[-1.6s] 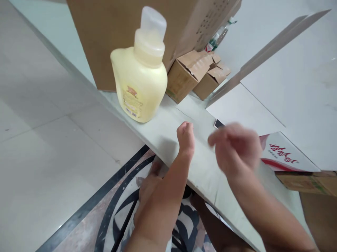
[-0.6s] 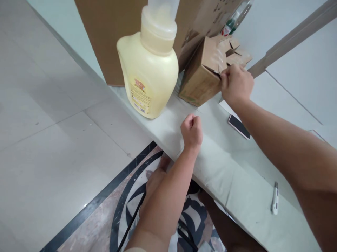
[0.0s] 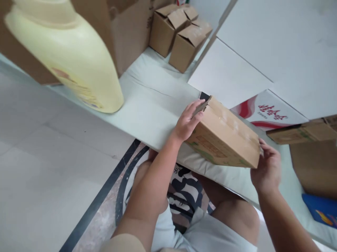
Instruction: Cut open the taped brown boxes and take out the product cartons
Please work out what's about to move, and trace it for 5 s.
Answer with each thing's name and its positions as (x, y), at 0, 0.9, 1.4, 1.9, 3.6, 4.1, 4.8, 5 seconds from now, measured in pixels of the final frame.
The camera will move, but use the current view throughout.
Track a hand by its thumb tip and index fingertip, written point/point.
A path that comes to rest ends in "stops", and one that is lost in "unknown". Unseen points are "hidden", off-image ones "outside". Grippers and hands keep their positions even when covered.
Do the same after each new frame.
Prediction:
brown cardboard box with green print: (224, 137) (257, 135) (267, 136) (268, 139) (271, 154) (277, 155) stops
white utility knife: (248, 155) (248, 155) hidden hidden (327, 165) (313, 180) (319, 166) (318, 164)
left hand: (202, 111)/(206, 102) (228, 123)/(231, 109) (246, 132)/(240, 113) (240, 121)/(238, 105) (246, 143)/(239, 120) (249, 143)/(242, 121) (254, 142)/(244, 121) (256, 142)/(243, 122)
right hand: (264, 153)/(258, 145) (268, 149)/(254, 144) (274, 151)/(265, 146) (283, 158)/(270, 151) outside/(304, 159) (279, 165)/(285, 162) (289, 154)/(284, 153) (289, 153)/(283, 152)

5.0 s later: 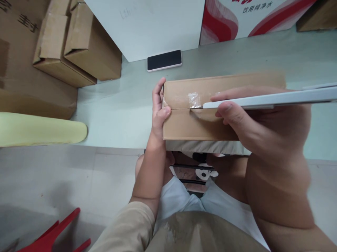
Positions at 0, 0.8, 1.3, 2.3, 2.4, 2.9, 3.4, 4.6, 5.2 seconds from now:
white utility knife: (269, 100) (292, 101) (310, 95) (291, 104) (285, 104) (287, 107) (327, 94) (271, 94) (290, 91)
right hand: (211, 104)/(208, 104) (215, 102)/(210, 110) (227, 94)/(222, 109) (218, 101)/(211, 110) (216, 101)/(210, 110) (227, 97)/(219, 110) (240, 89)/(233, 106) (217, 95)/(212, 106) (233, 89)/(236, 108)

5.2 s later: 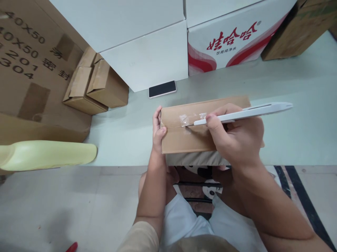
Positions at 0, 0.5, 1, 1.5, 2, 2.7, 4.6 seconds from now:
brown cardboard box with green print: (207, 126) (207, 126) (207, 125) (207, 125) (208, 125) (206, 125) (198, 144)
white utility knife: (241, 115) (252, 115) (272, 110) (278, 109) (292, 109) (315, 104) (278, 137)
left hand: (164, 128)/(160, 108) (164, 128)/(160, 108) (164, 129)/(160, 108) (164, 129)/(160, 108) (164, 128)/(160, 108) (164, 128)/(159, 108) (159, 124)/(151, 123)
right hand: (206, 114)/(212, 127) (214, 114)/(218, 125) (229, 112)/(232, 125) (244, 110)/(244, 121) (264, 108)/(261, 114) (284, 101)/(278, 108) (235, 136)/(231, 134)

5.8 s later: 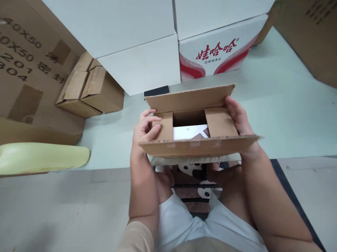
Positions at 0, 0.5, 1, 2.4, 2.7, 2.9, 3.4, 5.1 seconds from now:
brown cardboard box with green print: (192, 125) (193, 127) (187, 134) (200, 109) (199, 99) (202, 105) (183, 122) (190, 107)
white Su-per Meal carton: (190, 132) (190, 132) (190, 132) (195, 107) (199, 107) (203, 106) (184, 124) (158, 188)
left hand: (161, 125)/(158, 122) (173, 136)/(174, 145) (122, 127)/(132, 142) (192, 123)/(196, 99) unknown
right hand: (233, 130)/(223, 99) (237, 141)/(214, 115) unknown

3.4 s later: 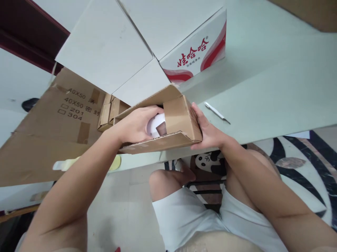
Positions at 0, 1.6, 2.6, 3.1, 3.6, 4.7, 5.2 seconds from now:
brown cardboard box with green print: (162, 124) (174, 110) (175, 114) stops
white Su-per Meal carton: (157, 126) (158, 174) (166, 165) (129, 80) (121, 76) (267, 69) (242, 58)
left hand: (159, 136)/(167, 118) (161, 194)/(140, 186) (137, 201)/(146, 175) (110, 82)/(119, 92) (99, 84)/(115, 95) (149, 127)/(148, 133) (143, 125)/(144, 130)
right hand: (191, 152)/(191, 105) (194, 135)/(201, 100) (187, 190)/(184, 150) unknown

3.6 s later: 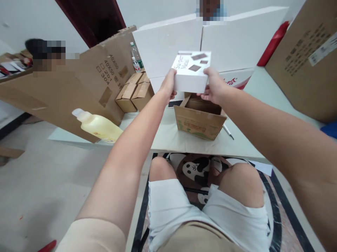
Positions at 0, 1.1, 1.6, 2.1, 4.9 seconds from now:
brown cardboard box with green print: (200, 118) (200, 118) (200, 118) (200, 118) (257, 74)
white Su-per Meal carton: (191, 71) (267, 112) (255, 99) (244, 88) hidden
left hand: (175, 68)/(176, 80) (171, 117)/(169, 120) (167, 112)/(164, 117) (168, 112)/(166, 116) (159, 112)/(158, 116)
right hand: (201, 65)/(197, 75) (244, 126)/(252, 123) unknown

